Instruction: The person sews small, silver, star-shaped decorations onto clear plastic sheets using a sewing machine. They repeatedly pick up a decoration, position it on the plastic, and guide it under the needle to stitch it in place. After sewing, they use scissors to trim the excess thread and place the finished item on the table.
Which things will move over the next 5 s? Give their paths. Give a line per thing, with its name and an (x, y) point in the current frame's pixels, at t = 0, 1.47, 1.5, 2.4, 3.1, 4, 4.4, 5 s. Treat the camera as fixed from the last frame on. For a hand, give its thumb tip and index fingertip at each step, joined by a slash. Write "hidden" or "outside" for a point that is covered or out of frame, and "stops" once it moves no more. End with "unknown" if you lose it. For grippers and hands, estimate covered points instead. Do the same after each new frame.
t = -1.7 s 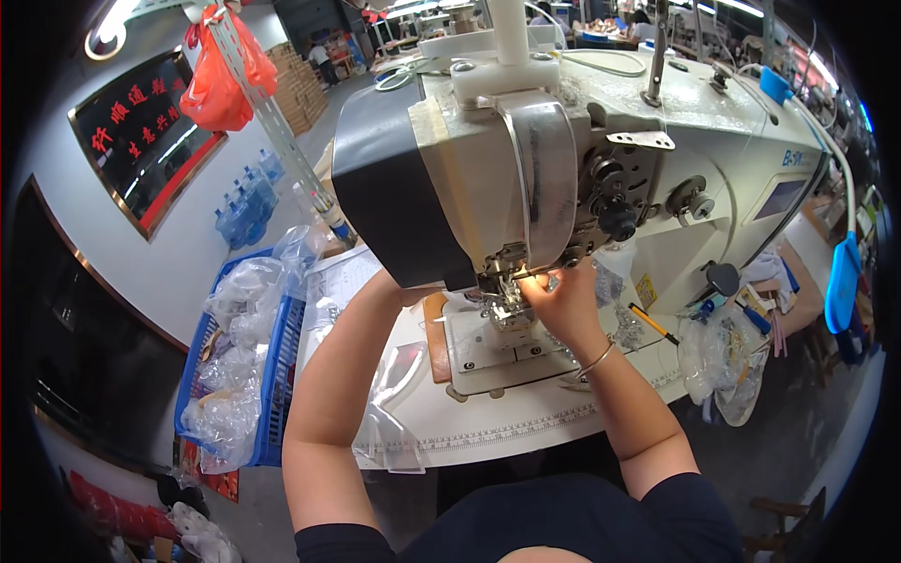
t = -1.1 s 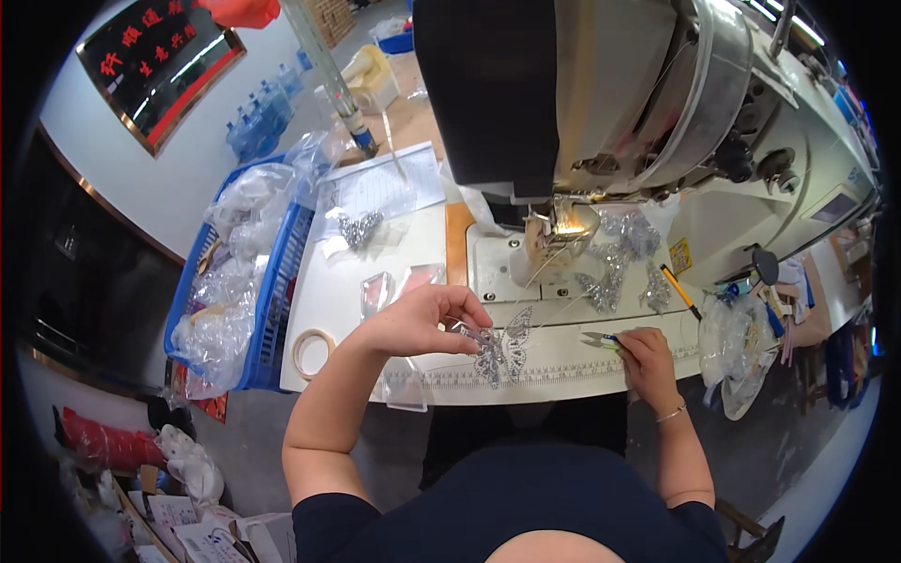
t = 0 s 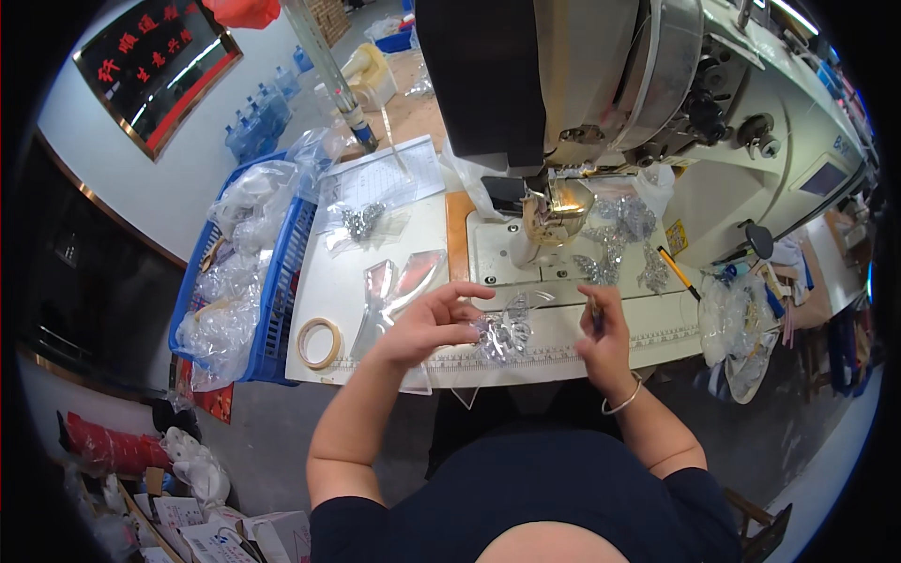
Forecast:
silver butterfly decoration sewn on clear plastic: (503, 335) (504, 345) (504, 345) (511, 347) (337, 214) (356, 221) stops
green and blue thread snips: (595, 315) (568, 329) (568, 330) (546, 336) (646, 318) (642, 321) (656, 319) (656, 319)
left hand: (475, 338)/(491, 302) (497, 342)/(506, 328) (496, 342)/(506, 328) (502, 346)/(513, 334) (334, 227)/(333, 212) (383, 302)/(363, 307) (375, 302)/(368, 301) (391, 325)/(392, 314)
right hand: (561, 346)/(583, 289) (551, 343)/(550, 312) (556, 335)/(558, 301) (542, 340)/(541, 323) (652, 325)/(657, 311) (637, 321)/(643, 303) (536, 340)/(534, 324) (385, 302)/(373, 292)

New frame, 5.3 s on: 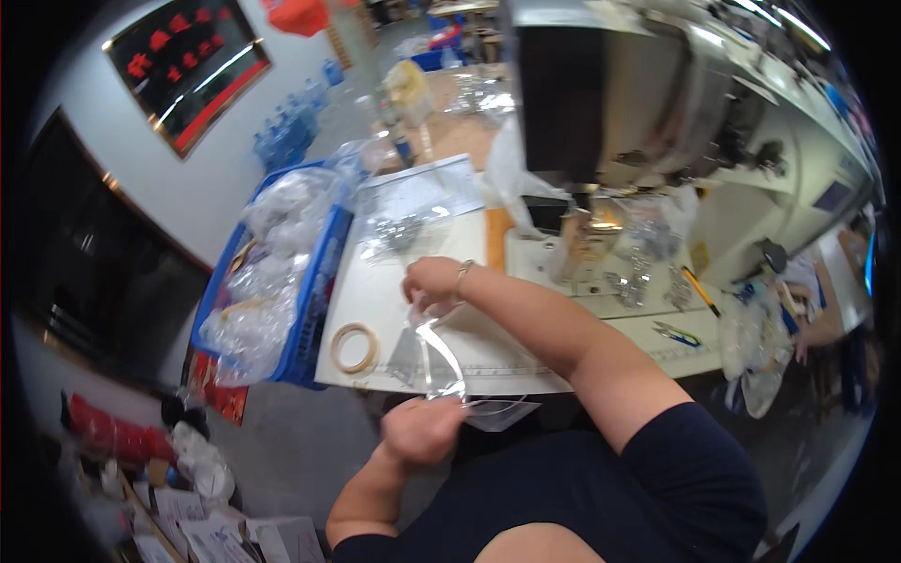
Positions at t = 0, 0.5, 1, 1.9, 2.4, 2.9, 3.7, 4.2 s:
clear plastic sheet: (486, 411) (446, 336) (504, 332) (543, 360) (540, 360) (543, 363) stops
silver butterfly decoration: (628, 289) (624, 280) (632, 271) (556, 335) (546, 342) stops
left hand: (455, 411)/(458, 405) (442, 331)/(439, 306) (490, 332)/(498, 315) (537, 351)/(532, 340) (529, 353)/(528, 339) (536, 360)/(534, 347) (541, 360)/(536, 351) (544, 356)/(538, 351)
right hand: (424, 312)/(413, 300) (622, 294)/(624, 279) (628, 272)/(635, 258) (556, 331)/(566, 325) (559, 363)/(548, 325) (559, 359)/(550, 323) (562, 363)/(553, 329) (564, 363)/(555, 329)

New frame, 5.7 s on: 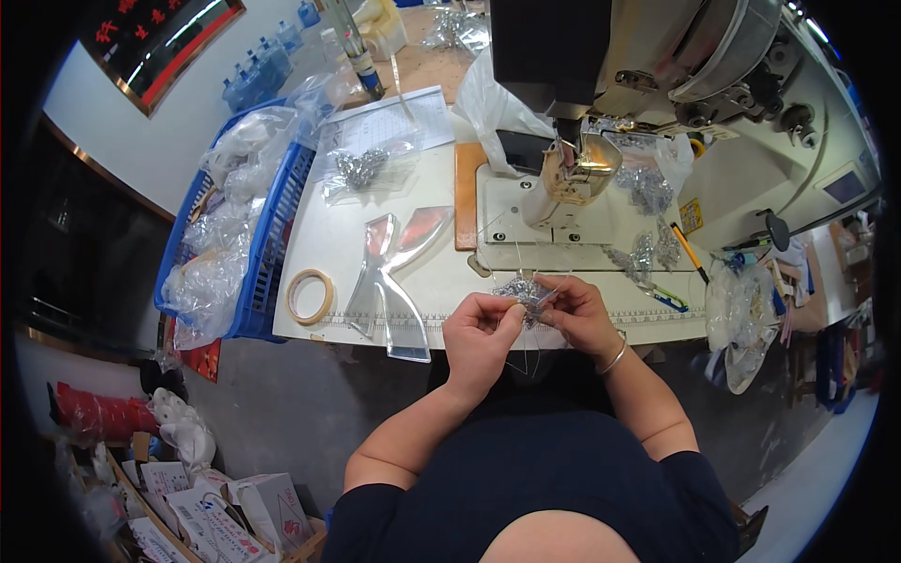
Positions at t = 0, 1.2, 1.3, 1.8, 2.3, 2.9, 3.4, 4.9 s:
clear plastic sheet: (525, 322) (521, 320) (524, 319) (525, 323) (524, 323) (521, 320) (523, 331) (549, 322)
silver butterfly decoration: (524, 297) (519, 310) (523, 306) (525, 310) (523, 310) (521, 312) (522, 319) (549, 311)
left hand: (519, 309)/(512, 305) (515, 310)/(504, 292) (518, 310)/(507, 293) (521, 320)/(513, 296) (520, 315)/(511, 289) (520, 319)/(510, 289) (522, 326)/(515, 296) (549, 318)/(549, 304)
right hand: (540, 317)/(533, 278) (544, 320)/(541, 275) (534, 317)/(542, 266) (530, 315)/(534, 274) (529, 311)/(534, 278) (547, 309)/(550, 278) (535, 328)/(546, 313) (576, 310)/(581, 299)

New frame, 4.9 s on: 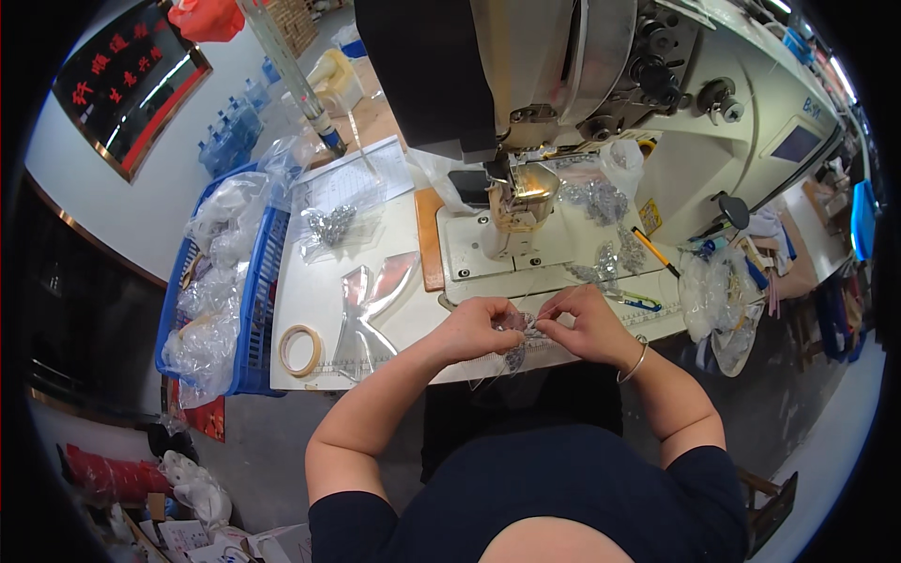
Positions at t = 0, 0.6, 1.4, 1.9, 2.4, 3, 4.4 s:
green and blue thread snips: (636, 301) (636, 301) hidden hidden hidden hidden (514, 318)
clear plastic sheet: (520, 345) (517, 248) (493, 215) (495, 215) (490, 211) (488, 219) (462, 340)
silver butterfly decoration: (518, 335) (520, 237) (502, 207) (502, 207) (497, 202) (495, 206) (449, 315)
left hand: (518, 341)/(519, 328) (509, 222)/(508, 228) (486, 144)/(497, 138) (481, 113)/(494, 111) (482, 122)/(499, 139) (472, 186)/(480, 183) (438, 330)/(428, 303)
right hand: (543, 329)/(547, 318) (546, 222)/(547, 227) (530, 189)/(532, 195) (534, 193)/(535, 195) (527, 180)/(527, 188) (532, 191)/(530, 186) (517, 329)/(504, 288)

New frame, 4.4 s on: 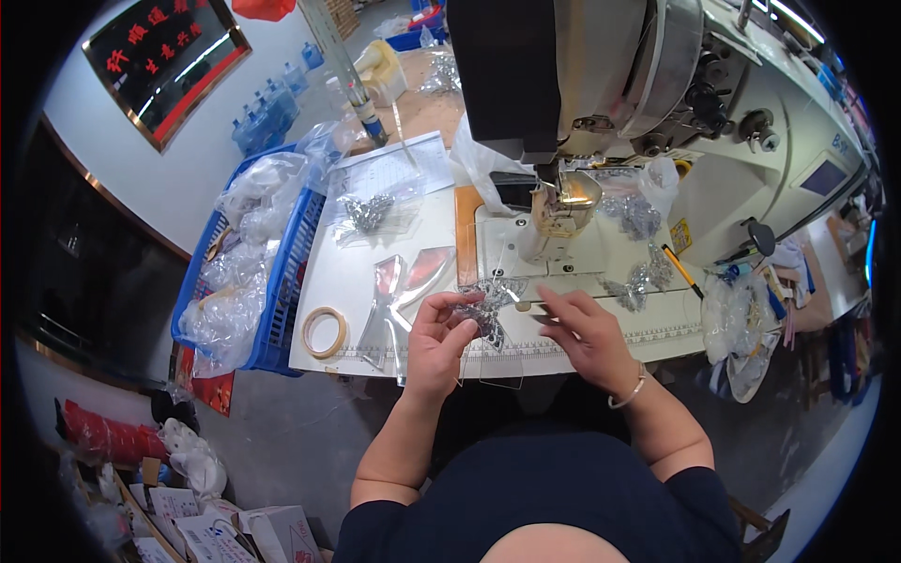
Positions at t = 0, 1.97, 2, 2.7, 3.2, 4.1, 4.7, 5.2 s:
green and blue thread snips: (546, 321) (539, 340) (539, 341) (545, 346) (596, 320) (541, 332) (545, 296) (560, 306)
clear plastic sheet: (496, 336) (523, 364) (523, 364) (527, 368) (534, 354) (504, 351) (480, 326) (520, 325)
silver butterfly decoration: (486, 311) (504, 340) (504, 340) (507, 345) (509, 330) (504, 343) (479, 321) (519, 319)
left hand: (473, 324)/(466, 297) (488, 365)/(493, 370) (489, 366)/(494, 371) (491, 369)/(494, 369) (481, 342)/(483, 332) (487, 361)/(479, 342) (477, 331)/(466, 305) (513, 393)/(506, 381)
right hand: (549, 332)/(543, 290) (550, 349)/(550, 336) (548, 352)/(548, 339) (550, 355)/(546, 340) (576, 361)/(565, 301) (541, 328)/(513, 297) (512, 325)/(525, 271) (547, 305)/(533, 301)

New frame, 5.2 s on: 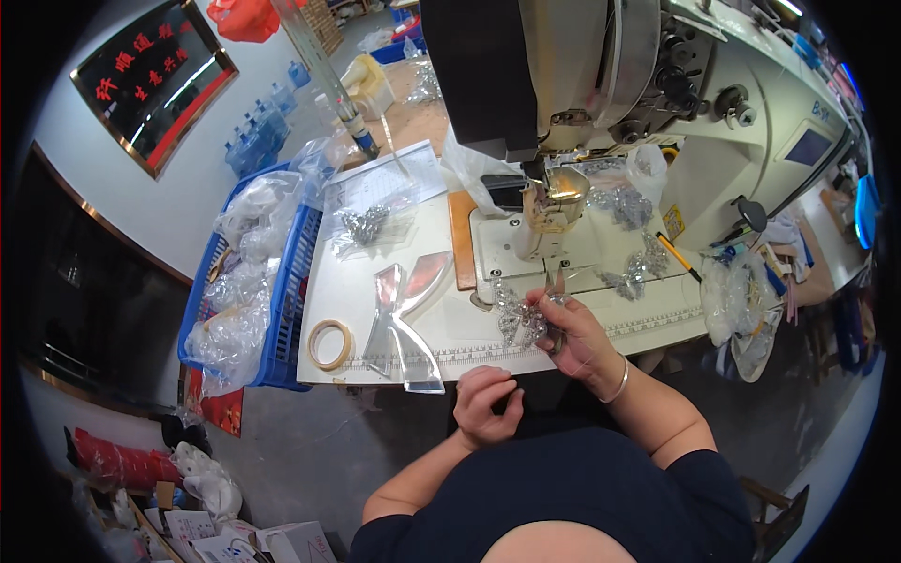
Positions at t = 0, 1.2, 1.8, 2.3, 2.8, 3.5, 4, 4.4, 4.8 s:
green and blue thread snips: (556, 296) (527, 292) (526, 295) (514, 292) (509, 294) (522, 298) stops
clear plastic sheet: (521, 321) (512, 336) (511, 339) (518, 342) (510, 342) (517, 345) stops
silver butterfly decoration: (520, 315) (524, 336) (525, 339) (521, 337) (513, 338) (522, 343) stops
left hand: (519, 389)/(511, 377) (483, 323)/(519, 304) (485, 324)/(520, 305) (486, 325)/(512, 304) (477, 327)/(508, 306) (484, 330)/(515, 310) stops
right hand: (546, 299)/(532, 297) (512, 313)/(519, 304) (513, 315)/(520, 308) (503, 312)/(510, 302) (496, 315)/(505, 301) (509, 317)/(516, 310) stops

